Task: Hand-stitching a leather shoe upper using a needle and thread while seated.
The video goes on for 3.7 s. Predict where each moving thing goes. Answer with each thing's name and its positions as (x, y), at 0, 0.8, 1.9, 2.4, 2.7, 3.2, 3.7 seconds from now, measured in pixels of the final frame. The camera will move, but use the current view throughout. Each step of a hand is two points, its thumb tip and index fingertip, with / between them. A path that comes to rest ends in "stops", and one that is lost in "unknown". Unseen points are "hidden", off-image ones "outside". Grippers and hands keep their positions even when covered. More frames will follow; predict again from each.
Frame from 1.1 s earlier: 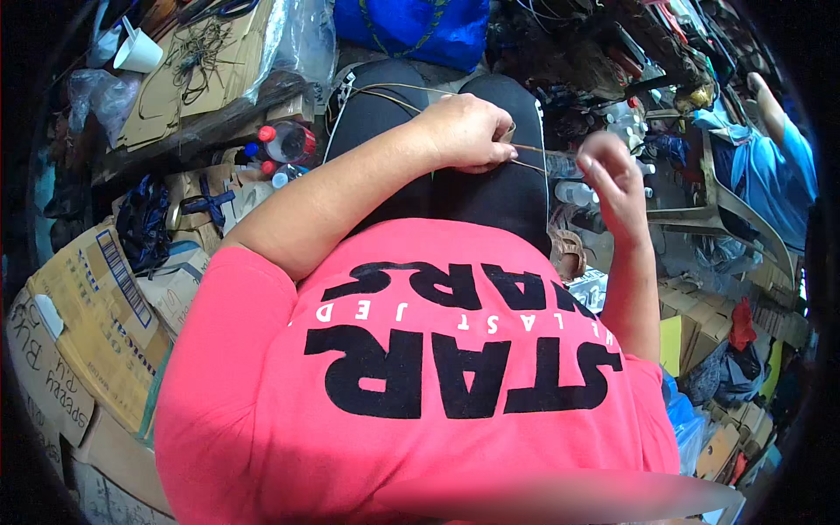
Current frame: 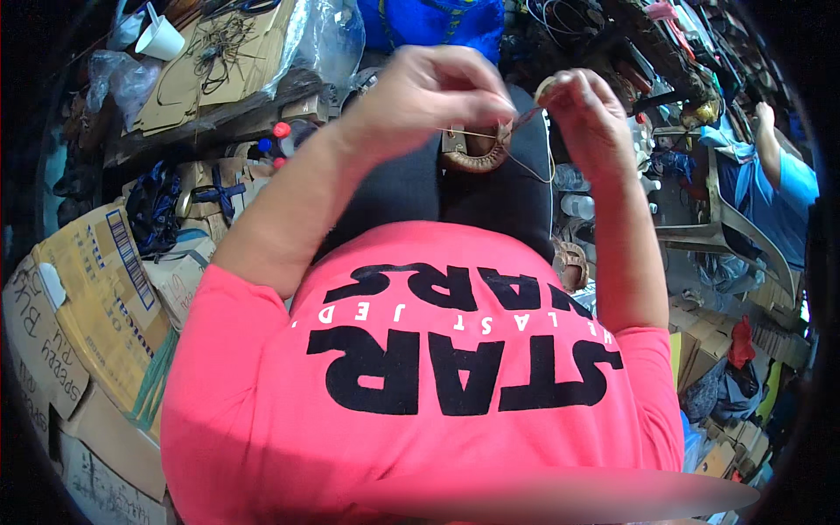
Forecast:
tan stitching thread: (517, 159) (495, 132) (480, 126) (505, 135) (505, 140) (506, 142) (497, 145)
metal sewing needle: (524, 117) hidden hidden (511, 134) (513, 143) (510, 144) (498, 147)
left hand: (506, 101)/(499, 111) (164, 52)/(160, 34) (413, 77)/(421, 63) (497, 136)/(495, 127) (499, 134)/(501, 134) (495, 144)/(506, 142) (484, 140)/(508, 127)
right hand: (582, 82)/(563, 79) (656, 258)/(662, 245) (578, 142)/(567, 128) (526, 138)/(521, 130) (524, 148)/(522, 139) (526, 157)/(518, 148) (520, 154)/(508, 146)

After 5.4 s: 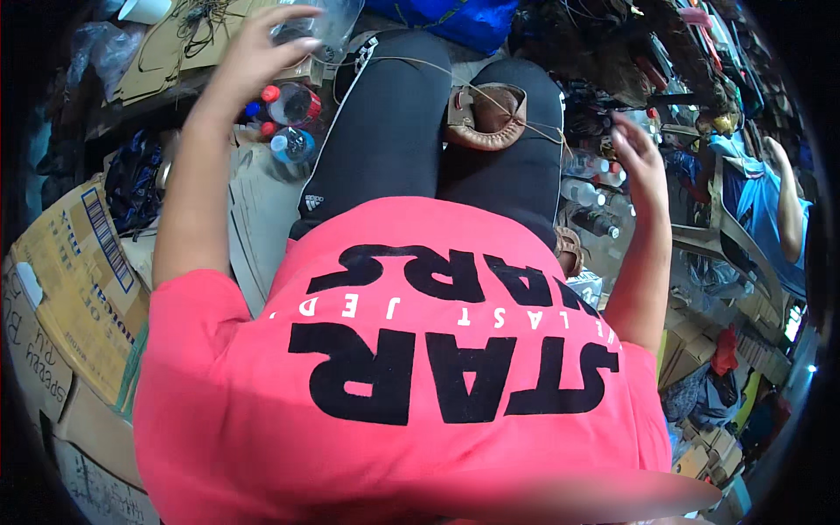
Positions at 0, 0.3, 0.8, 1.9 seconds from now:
brown leather shoe upper: (486, 118) (501, 122) (509, 132) (486, 135)
tan stitching thread: (492, 102) (498, 106) (495, 107) (530, 145)
left hand: (313, 42)/(323, 15) (468, 152)/(480, 130) (480, 170)/(489, 144) (514, 114)/(517, 108)
right hand: (612, 135)/(614, 114) (512, 112)/(520, 108) (533, 136)/(543, 141) (551, 161)/(546, 145)

